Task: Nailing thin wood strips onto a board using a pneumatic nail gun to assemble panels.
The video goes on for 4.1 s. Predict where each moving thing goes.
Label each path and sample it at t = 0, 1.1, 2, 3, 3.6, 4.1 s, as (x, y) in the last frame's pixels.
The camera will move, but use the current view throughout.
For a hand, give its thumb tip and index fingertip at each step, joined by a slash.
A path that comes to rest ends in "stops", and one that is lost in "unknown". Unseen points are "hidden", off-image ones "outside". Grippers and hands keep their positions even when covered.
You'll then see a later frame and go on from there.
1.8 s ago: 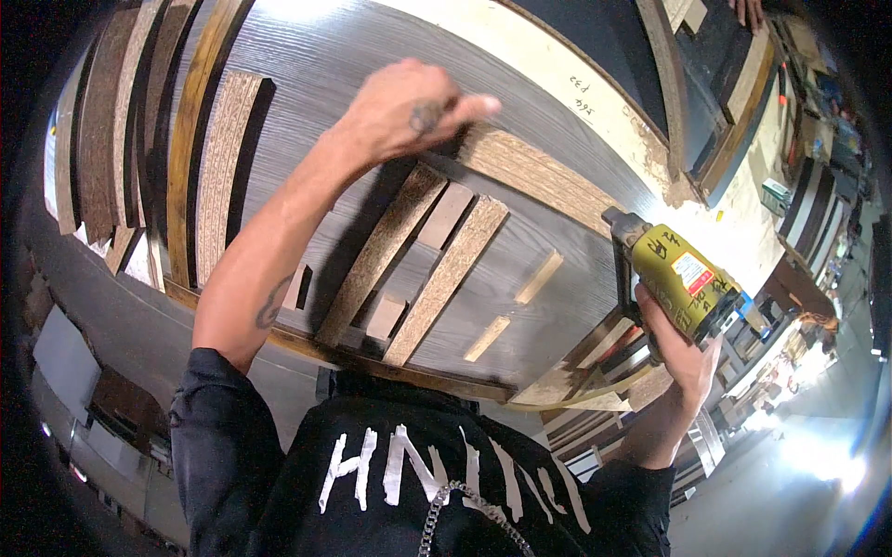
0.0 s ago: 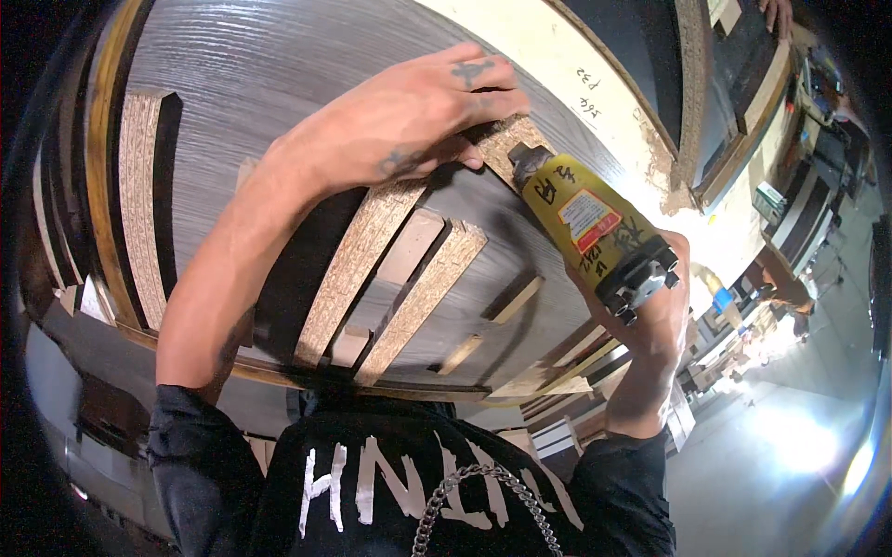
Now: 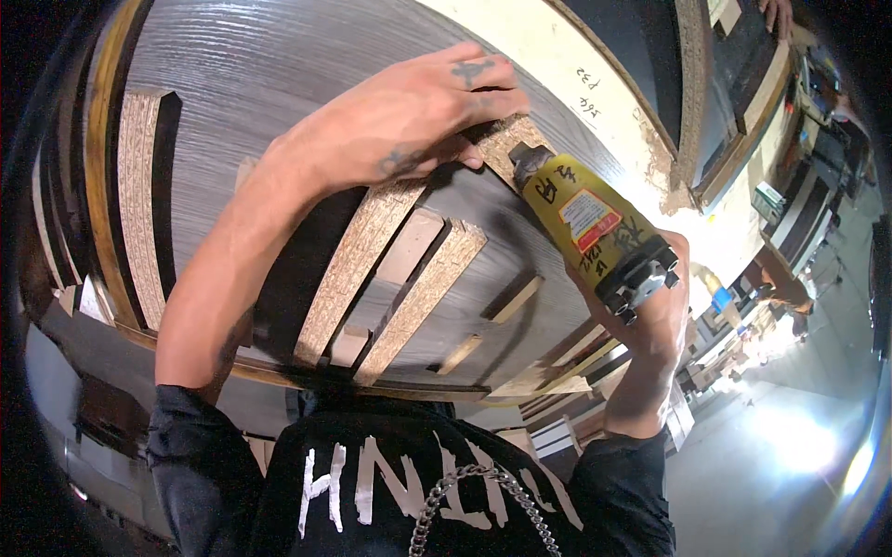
yellow pneumatic nail gun: (592, 230) (593, 242) (616, 223) (569, 267) (584, 261) (580, 272)
long particleboard strip: (519, 145) (525, 151) (527, 175) (515, 166) (506, 161) (510, 159)
left hand: (474, 145)/(541, 96) (480, 146)/(535, 95) (474, 144)/(538, 95) (451, 124)/(527, 118) (466, 132)/(525, 115) (476, 139)/(529, 116)
right hand: (589, 255)/(593, 201) (585, 266)/(593, 224) (593, 280)/(608, 211) (557, 320)/(590, 244) (559, 300)/(606, 255) (564, 301)/(586, 245)

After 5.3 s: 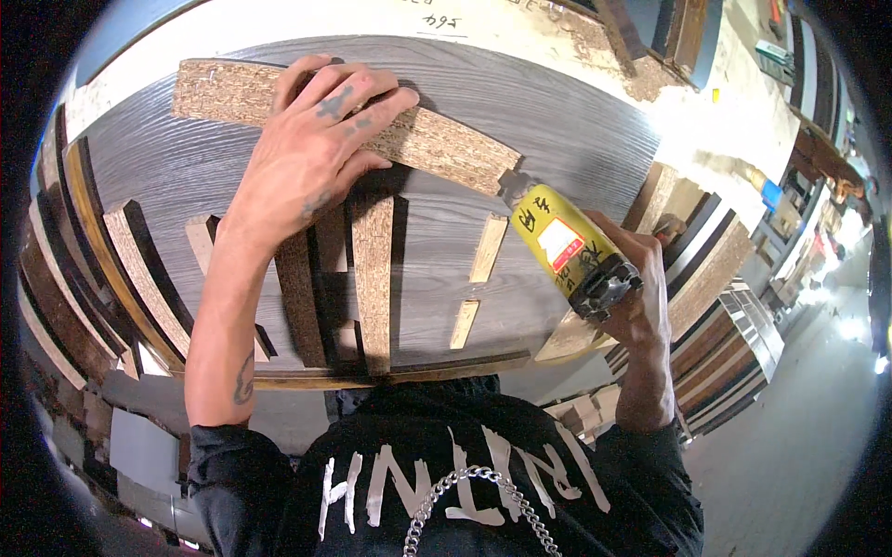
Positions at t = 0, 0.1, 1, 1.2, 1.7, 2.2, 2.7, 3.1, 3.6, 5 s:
yellow pneumatic nail gun: (567, 248) (565, 245) (548, 249) (552, 245) (556, 209) (599, 296) (534, 249) (545, 253) (553, 248) (628, 391)
long particleboard strip: (360, 120) (360, 119) (345, 116) (348, 116) (332, 126) (393, 466) (351, 543) (79, 338) (91, 284) (90, 279)
long particleboard strip: (144, 276) (144, 276) (144, 276) (144, 276) (144, 276) (144, 276) (144, 276) (144, 276) (144, 276) (488, 142)
left hand: (365, 156)/(412, 94) (366, 156)/(413, 96) (374, 149)/(420, 88) (376, 151)/(423, 88) (362, 126)/(412, 86) (333, 402)/(370, 216) (268, 504)/(332, 463) (106, 322)/(82, 299) (116, 235)/(89, 230) (448, 146)/(515, 115)
right hand: (566, 278)/(571, 219) (554, 263)/(572, 212) (542, 281)/(547, 212) (544, 277)/(550, 216) (556, 272)/(574, 185) (572, 322)/(587, 300) (512, 276)/(555, 252) (518, 263)/(569, 259) (526, 261)/(575, 259) (619, 409)/(637, 376)

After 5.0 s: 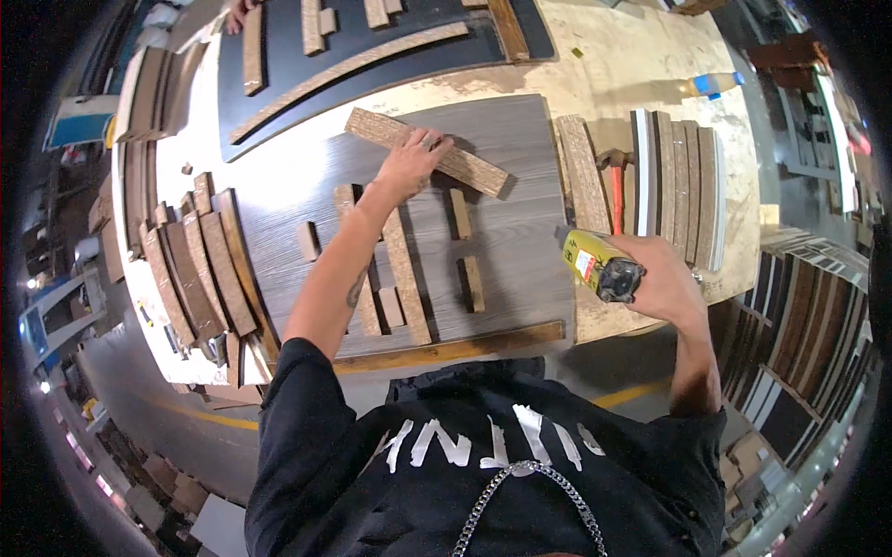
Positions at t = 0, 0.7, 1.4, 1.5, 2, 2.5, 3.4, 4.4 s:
yellow pneumatic nail gun: (596, 263) (552, 223) (541, 212) (541, 212) (533, 208) (530, 204) (587, 197) (542, 172)
left hand: (425, 169)/(448, 139) (476, 195)/(493, 162) (477, 194)/(496, 162) (477, 194)/(497, 162) (479, 192)/(496, 163) (477, 183)/(494, 162) (359, 150)/(365, 105) (395, 174)/(402, 137)
right hand: (599, 284)/(598, 246) (553, 238)/(553, 208) (542, 228)/(544, 199) (543, 226)/(545, 199) (526, 224)/(543, 205) (535, 220)/(538, 196) (571, 217)/(582, 203) (537, 195)/(537, 166)

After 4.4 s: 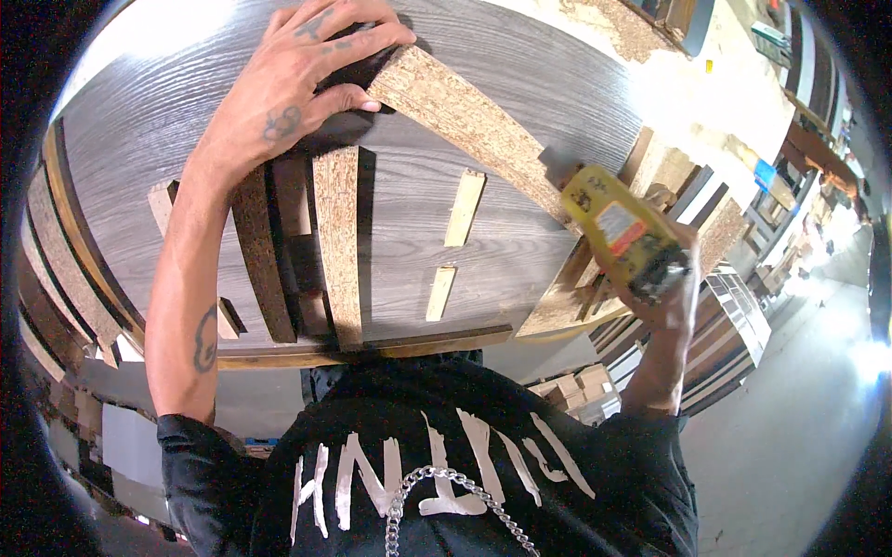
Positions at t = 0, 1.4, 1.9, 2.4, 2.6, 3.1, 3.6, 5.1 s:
yellow pneumatic nail gun: (620, 230) (574, 234) (592, 233) (576, 249) (579, 249) (608, 228) (515, 151) (500, 142)
long particleboard strip: (481, 128) (492, 137) (493, 136) (490, 140) (494, 138) (477, 123) (437, 119) (433, 118)
left hand: (367, 108)/(413, 36) (486, 160)/(527, 135) (490, 158)/(531, 134) (489, 175)/(529, 134) (494, 178)/(535, 137) (368, 119)/(413, 20) (375, 85)/(425, 40) (373, 80)/(429, 44)
right hand: (600, 264)/(613, 208) (577, 261)/(584, 225) (587, 262)/(594, 212) (573, 274)/(583, 231) (573, 271)/(584, 231) (580, 256)/(599, 216) (508, 219)/(509, 135) (487, 211)/(499, 139)

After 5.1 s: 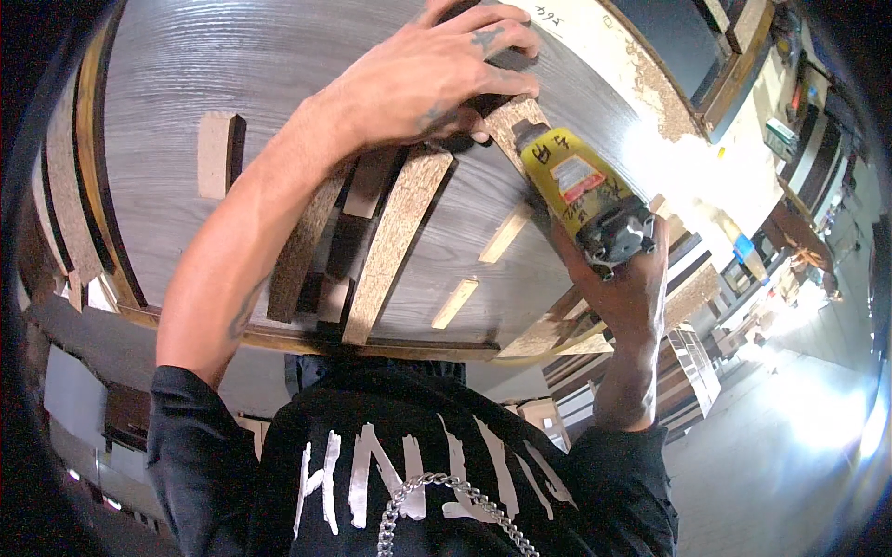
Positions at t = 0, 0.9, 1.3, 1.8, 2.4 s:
yellow pneumatic nail gun: (581, 191) (600, 197) (636, 222) (625, 288) (554, 297)
long particleboard strip: (527, 150) (537, 155) (548, 167) (541, 147) (544, 128)
left hand: (486, 97)/(544, 87) (479, 97)/(546, 85) (492, 126)/(507, 88) (420, 116)/(470, 31) (519, 156)/(544, 89)
right hand: (555, 243)/(580, 188) (573, 248)/(606, 196) (605, 241)/(623, 223) (602, 307)/(619, 286) (528, 320)/(566, 293)

